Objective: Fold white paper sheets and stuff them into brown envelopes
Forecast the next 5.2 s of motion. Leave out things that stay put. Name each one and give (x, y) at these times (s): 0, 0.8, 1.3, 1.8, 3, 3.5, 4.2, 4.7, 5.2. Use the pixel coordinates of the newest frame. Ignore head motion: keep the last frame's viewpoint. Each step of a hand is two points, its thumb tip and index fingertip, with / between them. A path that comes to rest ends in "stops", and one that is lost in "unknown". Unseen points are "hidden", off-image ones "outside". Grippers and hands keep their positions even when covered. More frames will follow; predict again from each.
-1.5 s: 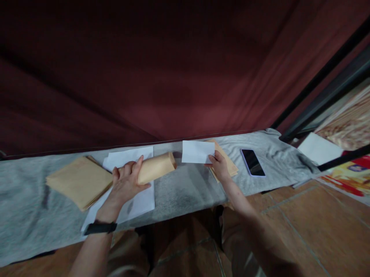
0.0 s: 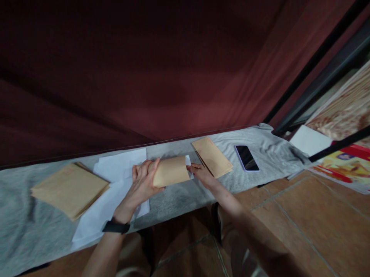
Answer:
brown envelope: (165, 172) (170, 172) (171, 173) (172, 171) (168, 161) (170, 162) (174, 182) (174, 181) (179, 168)
left hand: (161, 185)/(158, 159) (165, 187)/(165, 161) (166, 188)/(165, 161) (166, 184)/(166, 161) (175, 176)/(172, 171) (176, 177)/(172, 170) (176, 169)/(174, 158) (182, 173)/(184, 164) (182, 187)/(184, 176)
right hand: (186, 166)/(187, 173) (190, 164)/(190, 169) (186, 170)/(187, 174) (192, 170)/(192, 163) (188, 173)/(188, 169) (194, 166)/(190, 167) (187, 190)/(188, 189) (185, 188)/(189, 188) (189, 180)/(192, 181)

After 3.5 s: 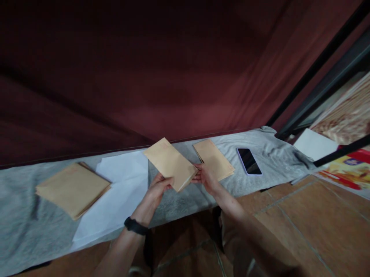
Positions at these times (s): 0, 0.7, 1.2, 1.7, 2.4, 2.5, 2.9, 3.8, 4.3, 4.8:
brown envelope: (171, 164) (175, 184) (175, 183) (180, 170) stops
left hand: (176, 179)/(173, 172) (177, 171)/(175, 159) (183, 175)/(185, 166) (182, 189)/(185, 178) (183, 198)/(185, 190) (182, 197)/(184, 192) (179, 194)/(183, 187) (173, 194)/(173, 182) (173, 195)/(171, 179) (178, 190)/(166, 172)
right hand: (195, 168)/(191, 169) (187, 193)/(188, 192) (185, 190)/(189, 191) (190, 182)/(193, 183) (196, 189)/(194, 180) (197, 188)/(193, 182) (195, 187)/(195, 189) (188, 206)/(189, 186) (185, 197)/(188, 183) (184, 194)/(182, 180)

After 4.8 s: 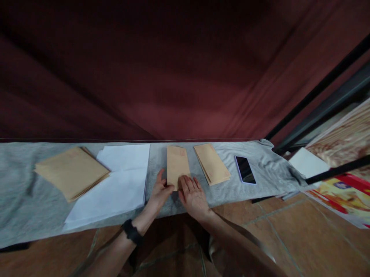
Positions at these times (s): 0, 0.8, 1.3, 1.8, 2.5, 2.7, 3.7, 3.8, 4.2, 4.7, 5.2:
brown envelope: (178, 167) (176, 166) (177, 170) (178, 172) (180, 174) (181, 174) (180, 172) (179, 171) (181, 169) (204, 154) (209, 163)
left hand: (176, 187)/(165, 168) (179, 182)/(174, 175) (175, 184)/(171, 171) (168, 178)/(167, 175) (185, 163)/(185, 156) (182, 159)/(180, 152) (184, 203)/(187, 188) (184, 201)/(187, 188) (179, 188)/(177, 174) (189, 179)/(188, 176) (189, 184)/(192, 182)
right hand: (180, 193)/(180, 178) (189, 182)/(186, 181) (195, 183)/(194, 177) (180, 197)/(181, 181) (177, 198)/(181, 181) (177, 199)/(181, 181) (195, 182)/(192, 178) (196, 182)/(194, 181) (193, 180)/(197, 179) (218, 164)/(220, 165) (224, 170)/(225, 169)

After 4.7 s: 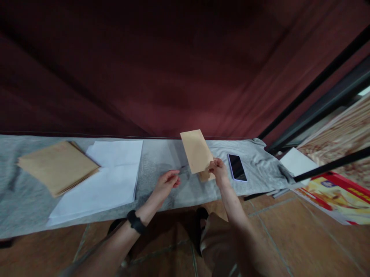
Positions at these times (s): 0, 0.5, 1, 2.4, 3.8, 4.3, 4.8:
brown envelope: (197, 151) (201, 160) (202, 160) (202, 158) (204, 161) stops
white paper sheet: (107, 175) (107, 175) (107, 175) (107, 175) (110, 180) (120, 179) (153, 175)
left hand: (180, 176)/(180, 173) (180, 181)/(184, 179) (184, 183)/(188, 177) (201, 172)/(201, 163) (136, 192)/(130, 187) (141, 188)/(143, 183) (143, 173)/(141, 165)
right hand: (210, 161)/(212, 162) (217, 167)/(217, 167) (218, 168)/(218, 167) (212, 166)/(213, 164) (155, 179)/(149, 176) (156, 171)/(152, 173) (171, 176)/(170, 171)

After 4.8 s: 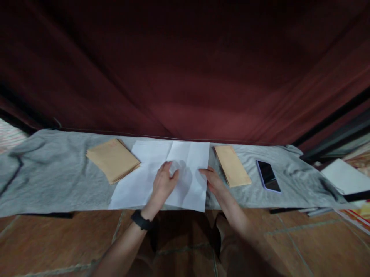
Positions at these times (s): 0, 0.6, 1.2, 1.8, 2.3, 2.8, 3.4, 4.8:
white paper sheet: (187, 173) (199, 159) (200, 177) (193, 176) (192, 175) (199, 171) (197, 172) (196, 167)
left hand: (177, 171)/(174, 163) (182, 160)/(179, 158) (178, 166)/(185, 162) (171, 174)/(182, 169) (204, 193)/(207, 179) (199, 211)/(207, 192) (187, 201)/(198, 194) (180, 170)/(176, 174)
right hand: (204, 176)/(201, 172) (214, 162)/(212, 157) (215, 167)/(213, 163) (216, 194)/(201, 186) (212, 200)/(202, 188) (223, 192)/(208, 181) (217, 195)/(205, 189) (214, 175)/(216, 175)

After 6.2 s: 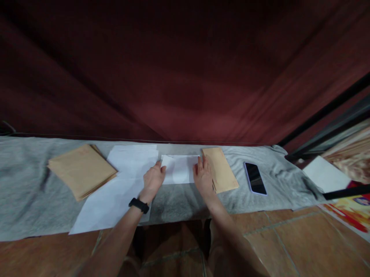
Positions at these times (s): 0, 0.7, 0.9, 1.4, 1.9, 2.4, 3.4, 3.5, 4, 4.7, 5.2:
left hand: (163, 168)/(160, 167) (164, 165)/(161, 163) (165, 165)/(161, 164) (180, 170)/(180, 162) (177, 174)/(180, 163) (173, 171)/(168, 161) (174, 170)/(170, 160) (172, 169)/(167, 160) (167, 171)/(163, 161) (177, 174)/(171, 164) (182, 175)/(179, 164)
right hand: (196, 166)/(199, 158) (186, 173)/(186, 166) (186, 174)/(186, 166) (186, 174)/(186, 166) (176, 170)/(176, 161) (191, 170)/(195, 161) (183, 164)/(188, 156) (186, 165)/(193, 157) (190, 172)/(198, 162) (188, 175)/(191, 164) (196, 175)/(201, 165)

